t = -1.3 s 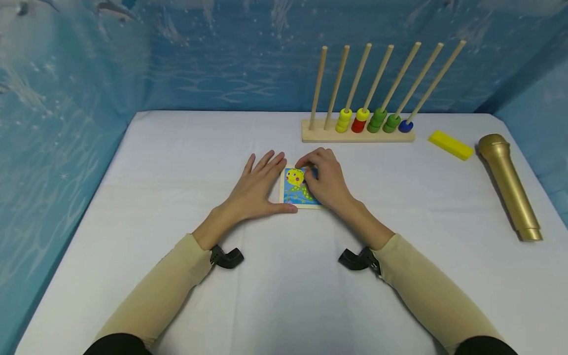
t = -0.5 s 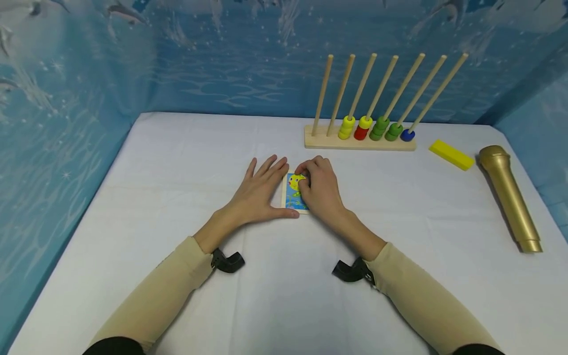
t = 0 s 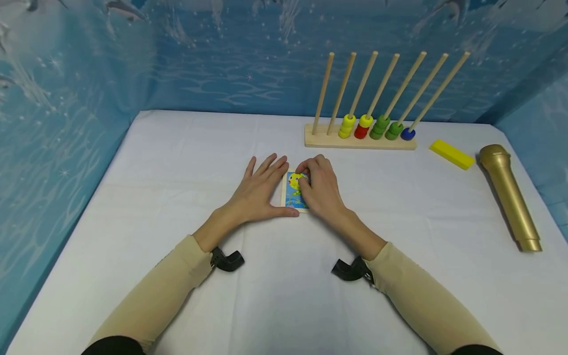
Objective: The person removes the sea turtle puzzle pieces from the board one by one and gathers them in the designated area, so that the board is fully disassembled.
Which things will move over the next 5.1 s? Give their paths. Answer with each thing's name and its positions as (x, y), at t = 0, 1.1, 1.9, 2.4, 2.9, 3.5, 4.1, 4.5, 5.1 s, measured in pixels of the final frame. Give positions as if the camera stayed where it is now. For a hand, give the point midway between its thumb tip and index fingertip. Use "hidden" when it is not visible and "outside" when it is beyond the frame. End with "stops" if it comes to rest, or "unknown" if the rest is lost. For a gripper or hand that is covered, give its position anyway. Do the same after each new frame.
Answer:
blue corner puzzle piece with yellow turtle face: (293, 178) (294, 177) (309, 168) (341, 165) stops
right hand: (310, 176) (311, 174) (321, 164) (356, 159) (335, 167) (309, 185) (301, 188) (300, 190) (302, 183)

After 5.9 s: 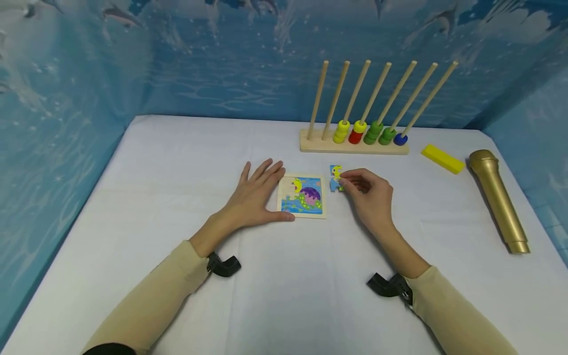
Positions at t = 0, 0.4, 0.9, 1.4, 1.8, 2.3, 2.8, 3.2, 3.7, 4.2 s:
blue water corner puzzle piece: (288, 206) (288, 206) (288, 206) (288, 206) (288, 206) (287, 205) (288, 204) (288, 204) (304, 199) (343, 209)
right hand: (349, 178) (352, 180) (349, 178) (313, 194) (307, 203) (306, 203) (303, 203) (300, 202) (317, 195) (355, 202)

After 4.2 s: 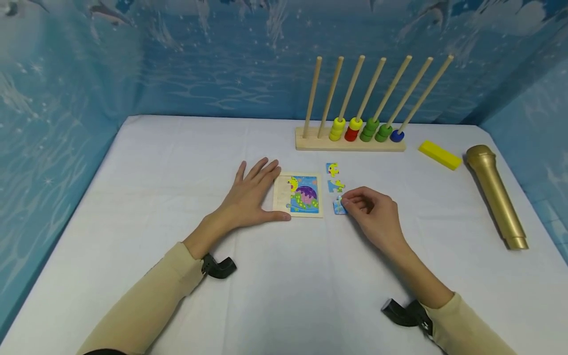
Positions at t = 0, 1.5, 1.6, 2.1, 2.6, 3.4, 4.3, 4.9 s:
right hand: (352, 200) (307, 184) (306, 184) (307, 183) (306, 184) (307, 183) (307, 177) (320, 171)

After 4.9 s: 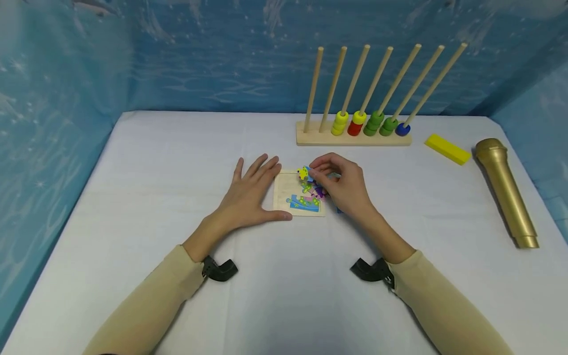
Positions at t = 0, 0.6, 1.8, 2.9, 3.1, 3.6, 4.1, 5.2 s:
blue and yellow edge puzzle piece with turtle eye: (306, 175) (355, 162) stops
yellow, green and purple center puzzle piece: (307, 186) (309, 185) (307, 184) (327, 168) (344, 175) (359, 182) hidden (359, 181)
right hand: (322, 168) (370, 153) (319, 185) (342, 162) (356, 165) (369, 173) (341, 169) (303, 206)

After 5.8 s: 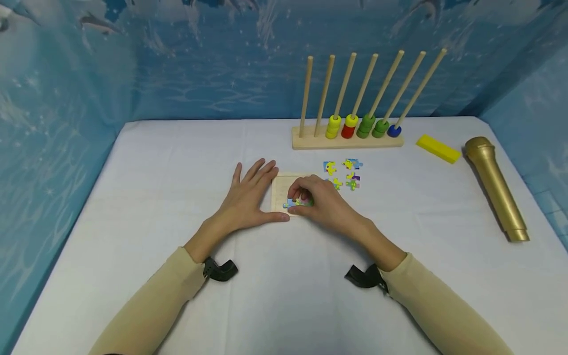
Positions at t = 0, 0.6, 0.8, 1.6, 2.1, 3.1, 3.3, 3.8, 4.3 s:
blue water edge puzzle piece with green flipper: (294, 203) (294, 196) (319, 185) (357, 200) (358, 206) hidden hidden hidden hidden
right hand: (299, 205) (300, 191) (325, 178) (366, 191) (359, 197) (321, 181) (319, 182) stops

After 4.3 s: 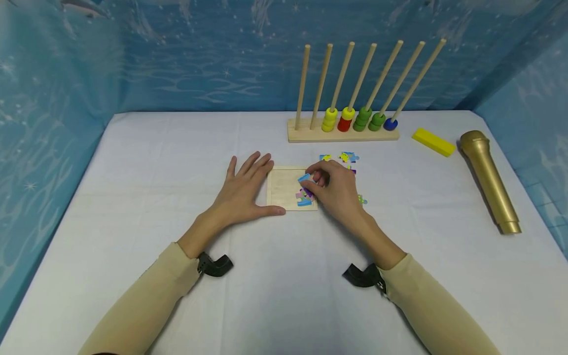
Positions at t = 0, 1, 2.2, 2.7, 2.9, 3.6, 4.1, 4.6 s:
blue corner puzzle piece with purple tab: (306, 180) (349, 158) hidden (374, 159) stops
purple and pink turtle shell puzzle piece: (318, 187) (318, 187) (318, 187) (317, 195) (316, 194) (320, 196) (367, 171) (374, 176)
right hand: (314, 179) (360, 149) (342, 172) (322, 194) (321, 195) (329, 191) (378, 165) (392, 164)

